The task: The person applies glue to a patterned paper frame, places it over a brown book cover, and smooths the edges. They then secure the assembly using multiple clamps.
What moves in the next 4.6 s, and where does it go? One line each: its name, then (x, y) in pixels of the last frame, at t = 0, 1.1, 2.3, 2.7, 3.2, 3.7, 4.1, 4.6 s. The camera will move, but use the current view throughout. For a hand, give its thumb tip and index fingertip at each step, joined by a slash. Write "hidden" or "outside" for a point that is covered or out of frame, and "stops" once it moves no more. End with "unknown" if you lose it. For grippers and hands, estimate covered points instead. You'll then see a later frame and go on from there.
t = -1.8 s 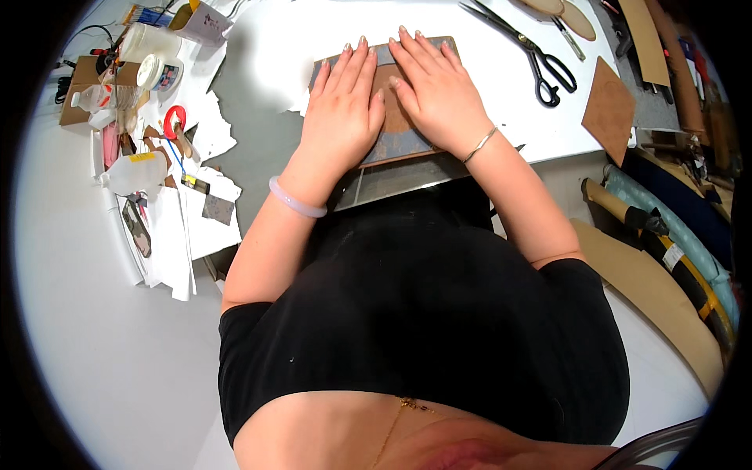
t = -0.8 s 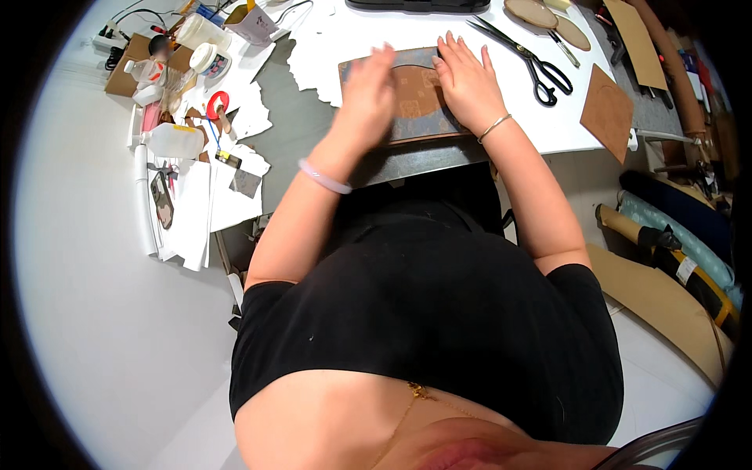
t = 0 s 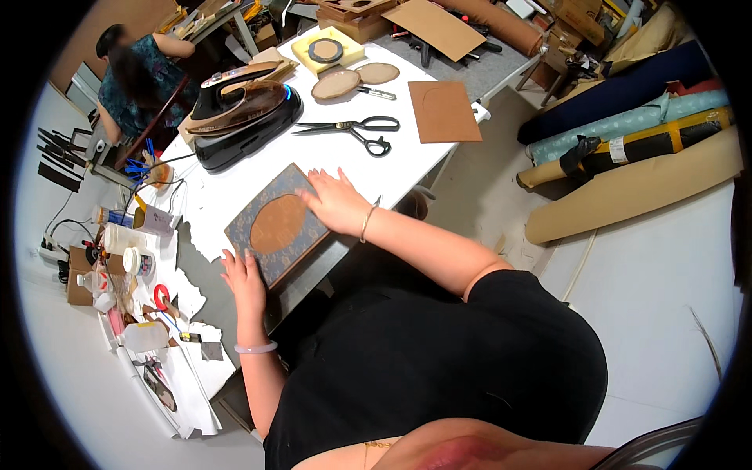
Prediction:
blue patterned box cover with oval window: (278, 224) (290, 195) hidden hidden (234, 175) (280, 206) (296, 237) (292, 247)
tan backing board: (435, 27) (438, 25) (292, 200) (292, 204) (253, 186) (280, 210) (297, 240) (295, 250)
left hand: (244, 254)/(225, 246) (255, 214)/(266, 209) (227, 224)/(258, 214) (257, 227)/(268, 220) (245, 252)/(227, 226) (307, 283)/(298, 243) (236, 261)/(249, 241) (268, 272)/(268, 258)
right hand: (302, 189)/(313, 166) (461, 42)/(454, 46) (369, 171)/(362, 175) (365, 172)/(362, 181) (352, 135)/(324, 155) (325, 180)/(316, 182) (331, 202)/(321, 209) (307, 207)/(311, 182)

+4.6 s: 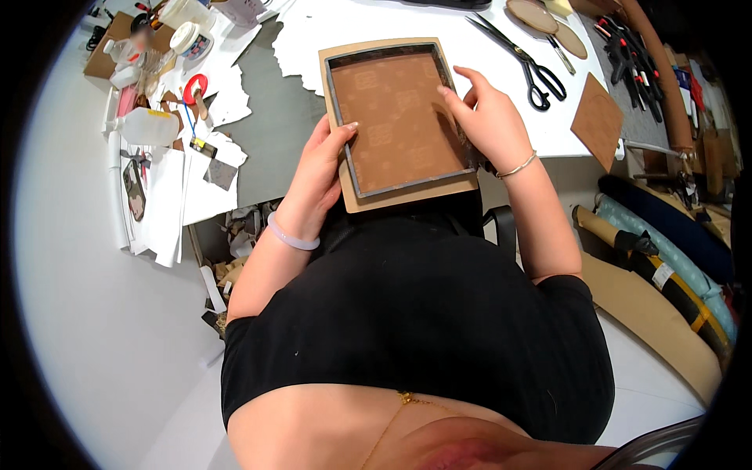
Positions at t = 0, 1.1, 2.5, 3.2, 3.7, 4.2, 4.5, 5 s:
blue patterned box cover with oval window: (399, 120) (398, 124) (405, 118) (414, 106) (413, 104) (404, 107) (412, 102) outside
tan backing board: (398, 125) (397, 126) (408, 123) (410, 111) (409, 110) (400, 113) (409, 107) outside
brown insert panel with ribbon tab: (597, 120) (597, 120) (475, 76) (414, 100) (411, 97) (403, 105) (408, 98) outside
left hand: (353, 127)/(358, 112) (363, 130)/(363, 122) (385, 115)/(382, 106) (376, 108)/(388, 100) (352, 91)/(387, 88) (394, 117)/(390, 106) (388, 118)/(383, 100) (291, 6)/outside
right hand: (447, 95)/(461, 75) (453, 101)/(458, 86) (534, 125)/(543, 127) (403, 155)/(418, 149) (393, 152)/(410, 141) (443, 126)/(444, 110) (460, 103)/(477, 69) outside

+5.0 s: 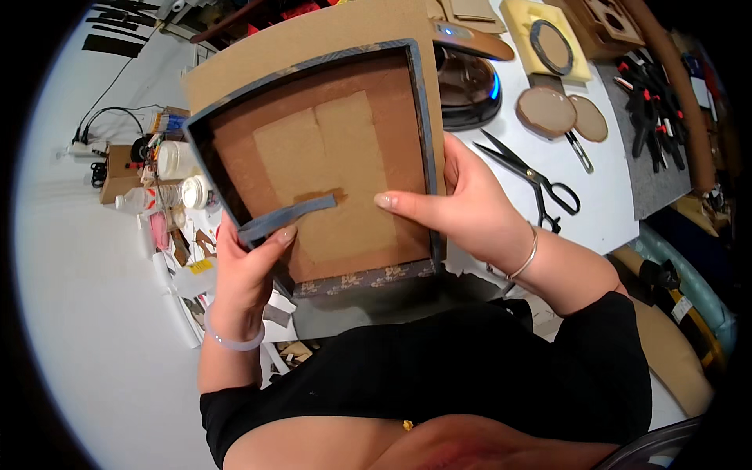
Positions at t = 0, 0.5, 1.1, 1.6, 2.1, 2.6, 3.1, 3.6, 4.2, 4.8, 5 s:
blue patterned box cover with oval window: (323, 170) (325, 182) (239, 167) (510, 133) (667, 223) (692, 220) (690, 220) (692, 222) (674, 220) (638, 222) (644, 222)
tan backing board: (317, 141) (345, 163) (266, 169) (524, 138) (664, 196) (692, 193) (691, 197) (693, 200) (674, 200) (639, 217) (645, 221)
brown insert panel with ribbon tab: (323, 174) (318, 178) (225, 168) (527, 124) (689, 224) (708, 223) (705, 224) (708, 227) (690, 222) (651, 215) (658, 217)
large black spring clamp with red tips: hidden hidden hidden (632, 128) (663, 124) (707, 148) (702, 158) (702, 160) (692, 156) (618, 103) (617, 93)
large black spring clamp with red tips: hidden hidden hidden hidden hidden hidden hidden hidden hidden (635, 62) (664, 71)
left hand: (289, 235)/(267, 190) (277, 227)/(278, 193) (200, 220)/(234, 196) (510, 203)/(457, 178) (677, 285)/(645, 241) (696, 264)/(666, 203) (693, 262)/(664, 201) (697, 264)/(667, 199) (677, 248)/(651, 200) (652, 263)/(620, 256) (658, 267)/(629, 264)
right hand: (385, 201)/(391, 146) (364, 187)/(391, 155) (674, 351)/(666, 338) (607, 127)/(641, 132) (670, 150)/(660, 141) (720, 179)/(710, 157) (714, 183)/(708, 162) (714, 182)/(706, 160) (717, 170)/(687, 128) (626, 75)/(635, 43) (657, 87)/(660, 46)

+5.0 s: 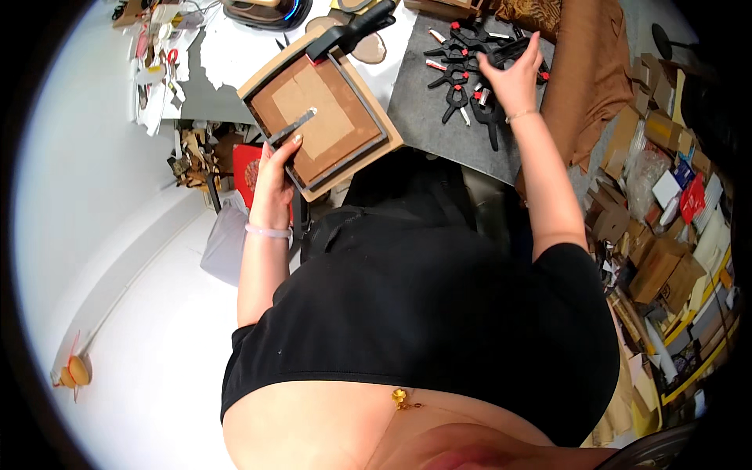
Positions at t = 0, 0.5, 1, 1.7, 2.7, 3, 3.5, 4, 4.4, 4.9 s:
blue patterned box cover with oval window: (317, 114) (288, 124) (301, 111) (325, 104) (318, 106) (312, 80) (348, 35) (383, 107) (346, 104) (337, 101)
tan backing board: (320, 114) (293, 125) (303, 110) (326, 107) (321, 105) (314, 79) (336, 29) (381, 104) (353, 101) (341, 100)
brown insert panel with ribbon tab: (315, 112) (284, 121) (299, 106) (324, 102) (321, 103) (310, 78) (348, 33) (382, 105) (343, 105) (333, 100)
large black spring clamp with red tips: (349, 32) (304, 45) (314, 46) (397, 45) (381, 42) (321, 3) outside (310, 37) (259, 66) (248, 79)
large black spring clamp with red tips: (508, 52) (435, 111) (425, 115) (395, 142) (392, 134) (391, 54) outside (422, 25) (352, 16) (320, 19)
left hand: (295, 139)/(288, 128) (272, 146)/(269, 139) (280, 132)/(273, 121) (299, 125)/(294, 108) (297, 127)/(292, 113) (304, 105)/(293, 96) (263, 86)/(281, 70) (318, 111)/(324, 98) (288, 124)/(292, 109) (280, 129)/(287, 124)
right hand: (479, 57)/(534, 35) (440, 129)/(460, 97) (429, 134)/(437, 116) (408, 159)/(419, 135) (412, 131)/(429, 74) (381, 112)/(382, 104) (403, 58)/(409, 43) (429, 104)/(429, 80) (505, 58)/(522, 49) (521, 61)/(563, 40)

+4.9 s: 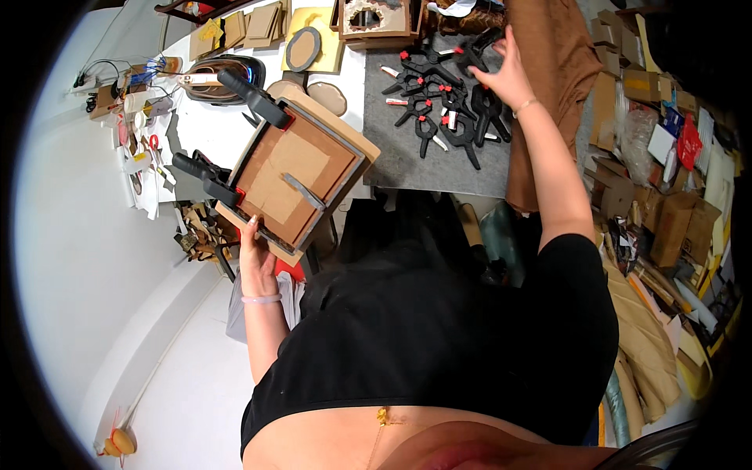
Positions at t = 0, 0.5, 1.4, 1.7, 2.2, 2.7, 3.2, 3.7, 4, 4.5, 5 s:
blue patterned box cover with oval window: (296, 176) (299, 168) (297, 153) (301, 158) (299, 161) (299, 161) (300, 158) (279, 181) (276, 182) (256, 155) (258, 158)
tan backing board: (300, 174) (301, 167) (298, 156) (300, 160) (296, 164) (298, 163) (298, 162) (282, 182) (280, 185) (260, 166) (257, 168)
brown insert panel with ribbon tab: (293, 176) (295, 166) (293, 150) (297, 155) (297, 159) (298, 157) (298, 157) (277, 180) (273, 179) (253, 153) (255, 154)
large black spring clamp with red tips: (208, 179) (208, 173) (202, 170) (207, 164) (206, 165) (205, 167) (206, 166) (202, 195) (201, 203) (185, 181) (183, 171)
large black spring clamp with red tips: (256, 99) (257, 87) (273, 88) (290, 90) (299, 96) (294, 94) (296, 92) (242, 113) (235, 122) hidden hidden
large black spring clamp with red tips: (477, 52) (466, 48) (401, 185) (377, 184) (359, 179) (363, 182) (358, 180) (350, 179) (337, 171) (295, 159) (284, 193)
large black spring clamp with red tips: hidden hidden hidden hidden hidden hidden hidden (420, 58) (441, 49) (344, 212) (331, 202)
left hand: (250, 219)/(257, 210) (251, 215)/(258, 205) (255, 206)/(257, 193) (259, 206)/(255, 189) (260, 207)/(254, 191) (259, 208)/(251, 190) (261, 207)/(253, 191) (247, 227)/(249, 215) (247, 229)/(253, 218) (235, 201)/(236, 187) (233, 193)/(237, 176)
right hand: (470, 71)/(506, 31) (470, 69)/(490, 48) (403, 199)/(414, 188) (385, 192)/(406, 176) (371, 190)/(396, 171) (374, 192)/(399, 175) (370, 194)/(393, 170) (430, 77)/(442, 47) (451, 65)/(462, 44) (346, 245)/(368, 231) (325, 236)/(357, 220)

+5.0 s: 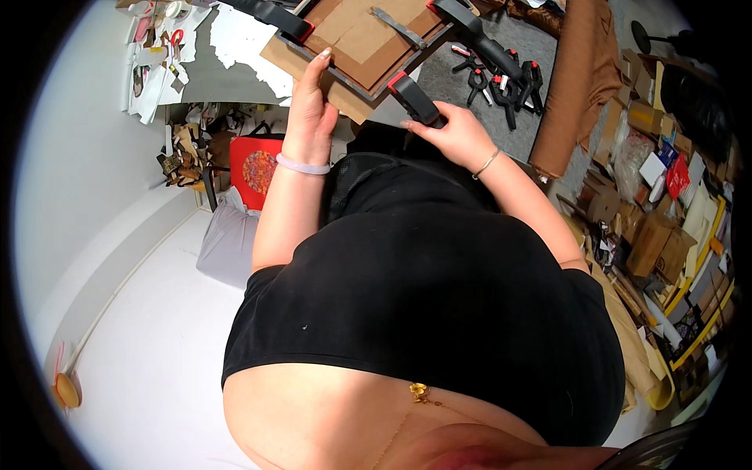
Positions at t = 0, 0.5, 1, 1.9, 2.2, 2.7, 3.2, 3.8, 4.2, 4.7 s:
blue patterned box cover with oval window: (367, 32) (383, 35) (393, 34) (474, 65) (476, 70) (463, 47) outside outside outside (342, 20)
tan backing board: (361, 41) (375, 43) (385, 40) (469, 67) (472, 73) (460, 54) outside outside (352, 5) (358, 31)
brown insert panel with ribbon tab: (367, 27) (383, 30) (394, 30) (477, 65) (480, 70) (465, 41) outside outside outside (337, 18)
large black spring clamp with red tips: (273, 15) (294, 15) (293, 12) (366, 95) (382, 103) (407, 114) (407, 56) (380, 68) (348, 79) (338, 114)
large black spring clamp with red tips: hidden hidden hidden outside outside (356, 16) (297, 47) (263, 66) (253, 71) (247, 65)
large black spring clamp with red tips: (476, 35) (486, 49) (487, 58) (563, 50) (558, 53) (549, 73) outside outside outside outside
large black spring clamp with red tips: (416, 100) (401, 98) (413, 118) (543, 146) (550, 146) (497, 37) outside outside outside outside
left hand: (325, 53)/(326, 45) (344, 57)/(337, 44) (348, 60)/(340, 47) (373, 12)/(412, 40) (384, 41)/(430, 57) (422, 44)/(426, 55) (357, 14)/(366, 14) (314, 21)/(323, 15) (301, 32)/(308, 28) (296, 50)/(304, 49)
right hand: (406, 128)/(429, 128) (393, 124)/(414, 123) (425, 95)/(419, 99) (520, 95)/(503, 79) (523, 102)/(508, 90) (561, 44)/(562, 33) (394, 81)/(384, 77) (368, 112)/(374, 91) (466, 87)/(464, 84) (518, 82)/(524, 83)

